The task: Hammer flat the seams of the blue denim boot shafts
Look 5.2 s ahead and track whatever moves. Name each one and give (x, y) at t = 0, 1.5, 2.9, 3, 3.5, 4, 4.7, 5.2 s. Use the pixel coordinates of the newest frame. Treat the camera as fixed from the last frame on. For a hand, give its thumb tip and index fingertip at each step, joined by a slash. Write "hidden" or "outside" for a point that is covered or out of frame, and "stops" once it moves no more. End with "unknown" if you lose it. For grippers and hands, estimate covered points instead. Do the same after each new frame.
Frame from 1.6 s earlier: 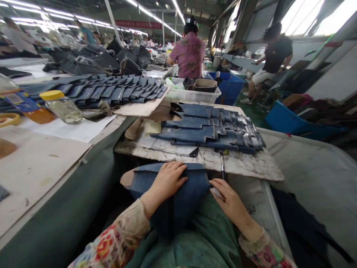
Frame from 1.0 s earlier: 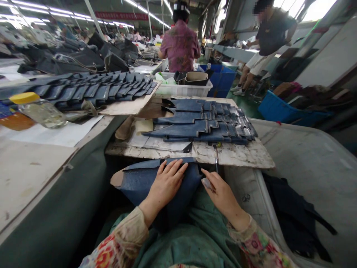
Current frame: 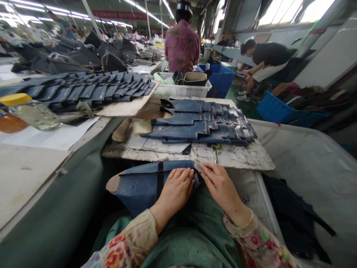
blue denim boot shaft with black seam tape: (153, 186) (158, 192) (158, 191) (158, 190) (159, 194) (158, 196) (158, 197) (155, 199)
small flat metal seam tool: (199, 167) (165, 175) (162, 174) (162, 173) (164, 175) (159, 175) (148, 176) (123, 175)
left hand: (193, 180)/(194, 171) (154, 194)/(156, 179) (153, 186)/(160, 176) (154, 186)/(160, 176) (153, 187)/(160, 177) (151, 187)/(157, 178) (140, 187)/(143, 175) (120, 189)/(122, 178)
right hand: (203, 175)/(196, 165) (168, 179)/(163, 176) (165, 177)/(162, 174) (166, 177)/(161, 173) (169, 181)/(163, 175) (163, 178)/(158, 174) (152, 180)/(145, 176) (128, 181)/(124, 180)

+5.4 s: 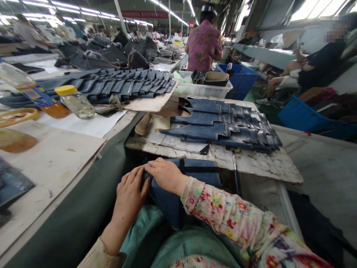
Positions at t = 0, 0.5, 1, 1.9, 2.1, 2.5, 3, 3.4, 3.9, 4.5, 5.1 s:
blue denim boot shaft with black seam tape: (177, 197) (181, 191) stops
small metal hammer with black grip: (235, 167) (235, 167) (223, 172) (190, 184) (186, 180) (187, 175) (182, 176) (162, 180) (161, 180) (157, 186) (131, 189)
small flat metal seam tool: (166, 167) (206, 169) (214, 184) (232, 219) (224, 220) (227, 218) (225, 214) (226, 214) (224, 213) (220, 211) (221, 209)
left hand: (147, 179)/(145, 167) (147, 182)/(148, 172) (203, 233)/(210, 223) (178, 207)/(176, 205) (167, 207)/(168, 199) (171, 198)/(172, 192) (162, 200)/(163, 190) (145, 207)/(146, 193) (142, 207)/(144, 194) (133, 218)/(137, 202) (111, 222)/(114, 203)
right hand: (152, 173)/(147, 171) (211, 178)/(208, 167) unknown

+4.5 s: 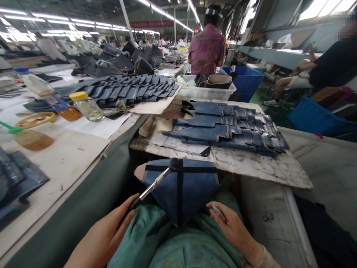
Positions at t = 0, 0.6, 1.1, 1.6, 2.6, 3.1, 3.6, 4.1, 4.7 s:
blue denim boot shaft with black seam tape: (180, 189) (180, 189) (180, 189) (180, 189) (174, 176) (62, 154) hidden hidden hidden
small metal hammer with black grip: (155, 184) (132, 185) (160, 187) (155, 152) (159, 146) stops
small flat metal seam tool: (219, 212) (220, 210) (219, 215) (223, 208) (212, 154) (93, 140) (228, 137) (268, 136) (213, 118)
left hand: (132, 213)/(137, 199) (113, 216)/(117, 199) (138, 212)/(143, 195) (143, 169)/(143, 161) (141, 171)/(138, 161) unknown
right hand: (213, 213)/(207, 207) (213, 211)/(207, 205) (213, 213)/(206, 207) (218, 207)/(211, 204) (205, 154)/(211, 163) (88, 152)/(108, 155) unknown

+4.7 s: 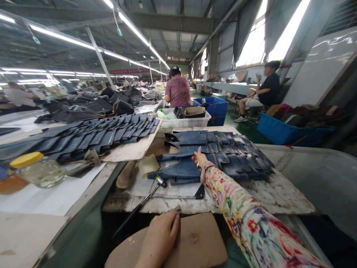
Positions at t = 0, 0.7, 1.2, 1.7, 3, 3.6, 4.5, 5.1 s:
blue denim boot shaft with black seam tape: (187, 168) (181, 165) (165, 156) (30, 237) (155, 243) (178, 260) (181, 263) outside
small flat metal seam tool: (199, 151) (200, 121) hidden (132, 128) (202, 189) (214, 214) outside outside
left hand: (178, 215)/(179, 226) (178, 216)/(180, 216) unknown

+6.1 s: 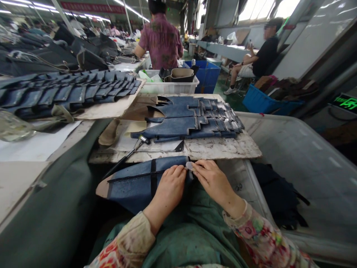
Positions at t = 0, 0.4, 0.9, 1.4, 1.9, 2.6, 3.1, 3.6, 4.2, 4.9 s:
blue denim boot shaft with black seam tape: (146, 186) (145, 184) (149, 184) (153, 189) (153, 189) (150, 183) (152, 187) (150, 192) (149, 189) (149, 188)
small flat metal seam tool: (191, 166) (181, 170) (159, 174) (159, 176) (157, 178) (155, 173) (168, 175) (143, 177) (113, 183) (161, 176)
left hand: (183, 178)/(188, 171) (171, 180)/(177, 172) (152, 185)/(155, 175) (147, 197)/(150, 181) (151, 184)/(152, 178) (151, 186)/(155, 178) (144, 189)/(149, 179) (136, 192)/(141, 180) (109, 197)/(113, 186) (120, 170)/(119, 168)
right hand: (196, 173)/(189, 166) (185, 175)/(179, 170) (163, 179)/(159, 174) (163, 182)/(158, 176) (161, 181)/(157, 178) (160, 178)/(155, 173) (172, 178)/(166, 175) (147, 181)/(143, 180) (119, 188)/(115, 187) (167, 182)/(159, 179)

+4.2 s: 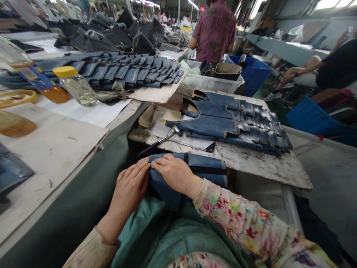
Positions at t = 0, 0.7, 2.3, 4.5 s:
blue denim boot shaft with black seam tape: (183, 181) (185, 180) (191, 183) outside
small metal hammer with black grip: (160, 141) (162, 141) (167, 188) (180, 141)
small flat metal seam tool: (153, 164) (197, 172) (219, 183) hidden
left hand: (148, 175)/(152, 166) (154, 152)/(151, 150) (141, 214)/(141, 207) (186, 134)/(183, 119)
right hand: (159, 170)/(154, 167) (204, 180)/(195, 175) (224, 192)/(215, 181) unknown

